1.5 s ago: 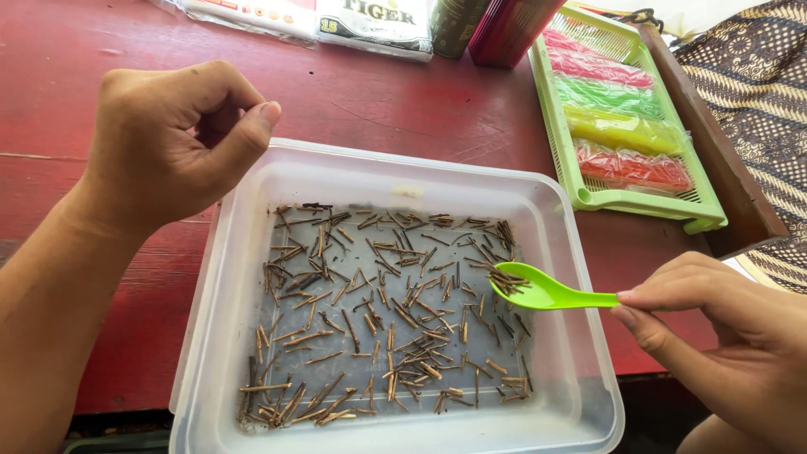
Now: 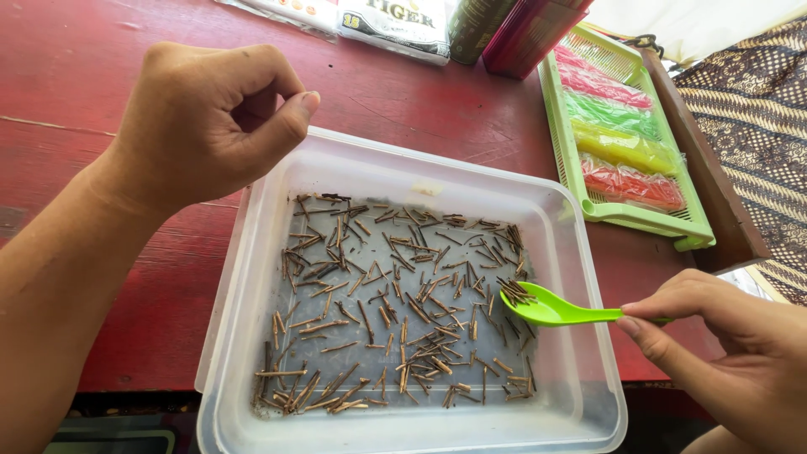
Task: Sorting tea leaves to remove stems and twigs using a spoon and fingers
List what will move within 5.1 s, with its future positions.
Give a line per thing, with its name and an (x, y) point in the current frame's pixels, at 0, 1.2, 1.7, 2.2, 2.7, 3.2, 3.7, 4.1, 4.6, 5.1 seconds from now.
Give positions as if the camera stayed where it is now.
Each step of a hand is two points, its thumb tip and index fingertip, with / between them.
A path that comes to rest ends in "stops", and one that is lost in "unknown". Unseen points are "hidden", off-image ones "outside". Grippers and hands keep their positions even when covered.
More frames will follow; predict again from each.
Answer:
green plastic spoon: (552, 309) (421, 257) (423, 261) (420, 245) (426, 238) (464, 236) (543, 301) (555, 315) (556, 312) (583, 314)
small bunch of brown tea stems: (517, 294) (384, 251) (385, 254) (379, 242) (374, 238) hidden hidden hidden hidden hidden
left hand: (303, 99)/(284, 121) (301, 99)/(286, 114) (299, 102)/(280, 117) (302, 104)/(281, 118) (303, 104)/(283, 117) (305, 98)/(285, 115) (306, 94)/(286, 118) (295, 75)/(280, 106) (290, 74)/(275, 101) (288, 72)/(268, 101)
right hand: (632, 323)/(630, 312) (494, 270)/(501, 260) (497, 271)/(500, 261) (492, 270)/(493, 264) (489, 267)/(491, 254) (536, 252)/(551, 238) (630, 319)/(638, 307) (640, 373)/(631, 338) (648, 390)/(622, 346) (702, 441)/(654, 366)

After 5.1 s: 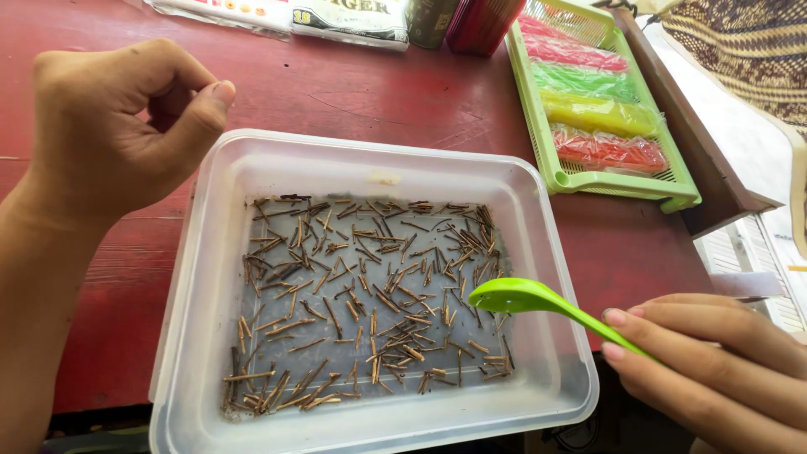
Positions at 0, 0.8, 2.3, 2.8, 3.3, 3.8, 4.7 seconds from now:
green plastic spoon: (535, 298) (480, 156) (432, 209) (429, 216) (433, 216) (484, 195) (500, 204)
clear plastic tub of tea stems: (376, 294) (379, 293) (390, 296) (390, 296) (390, 296) (390, 296) (396, 299)
left hand: (217, 84)/(201, 116) (248, 163)/(266, 157) (289, 267)/(245, 147) (294, 269)/(247, 144) (302, 267)/(245, 142) (215, 263)/(187, 178) (189, 272)/(166, 210)
right hand: (653, 418)/(606, 345) (560, 163)/(574, 152) (503, 226)/(512, 222) (497, 231)/(503, 226) (501, 230)/(508, 223) (567, 214)/(578, 208) (587, 221)/(592, 222)

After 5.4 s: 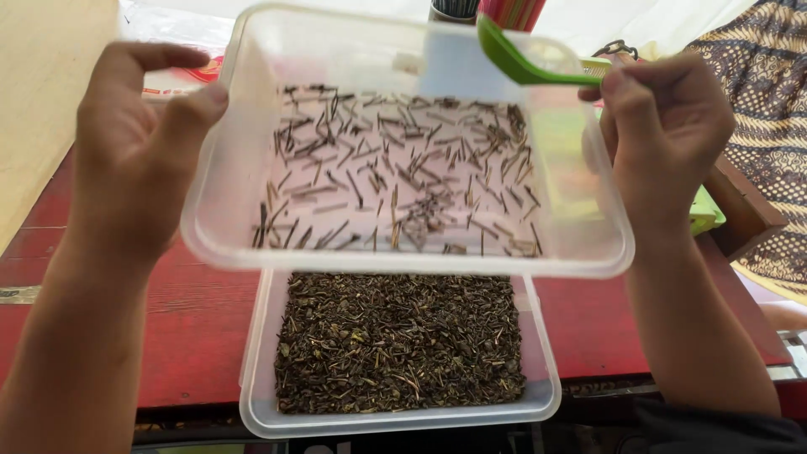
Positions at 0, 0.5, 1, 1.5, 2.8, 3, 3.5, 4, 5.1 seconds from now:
green plastic spoon: (520, 63) (478, 47) (440, 95) (435, 118) (438, 282) (428, 318) (422, 354) (402, 332) (408, 297)
clear plastic tub of tea stems: (403, 154) (407, 104) (390, 138) (391, 154) stops
left hand: (216, 90)/(199, 61) (268, 58)/(257, 50) (275, 105)/(271, 104) (286, 134)/(284, 128) (380, 216)/(376, 208) stops
right hand: (613, 72)/(621, 91) (538, 49)/(545, 55) (486, 98)/(491, 101) (475, 115)/(477, 113) (455, 264)/(459, 262) (454, 277)/(454, 272) (435, 333)/(433, 324) (417, 324)/(422, 326) (429, 273)/(422, 267)

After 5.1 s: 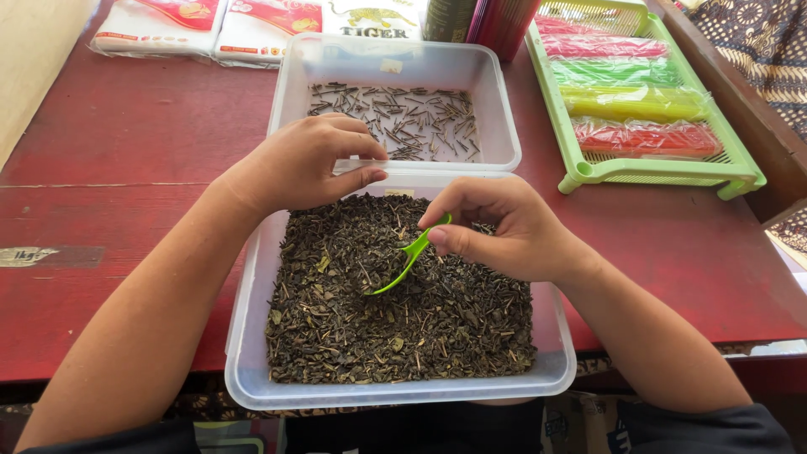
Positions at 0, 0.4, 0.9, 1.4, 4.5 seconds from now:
right hand: (432, 235)/(423, 228) (439, 228)/(436, 224) (431, 221)/(421, 218) (450, 190)/(437, 187) unknown

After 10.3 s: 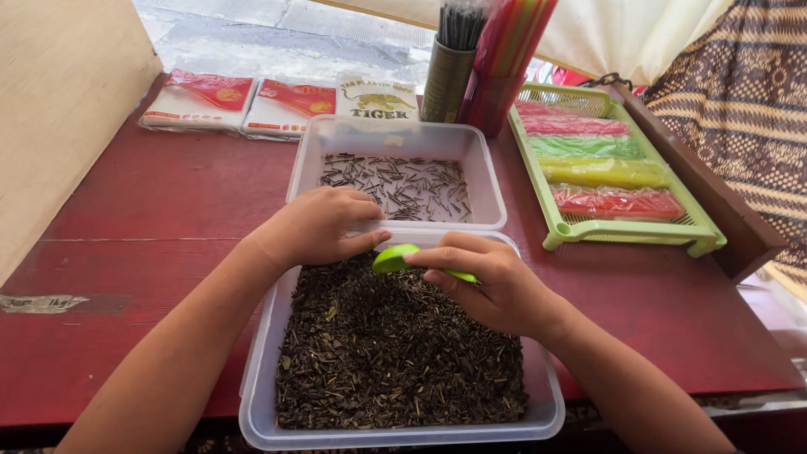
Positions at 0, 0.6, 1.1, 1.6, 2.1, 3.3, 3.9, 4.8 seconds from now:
right hand: (429, 276)/(407, 263) (418, 294)/(388, 272) (417, 305)/(387, 274) (416, 301)/(388, 261) (416, 303)/(388, 264) (415, 304)/(390, 266) stops

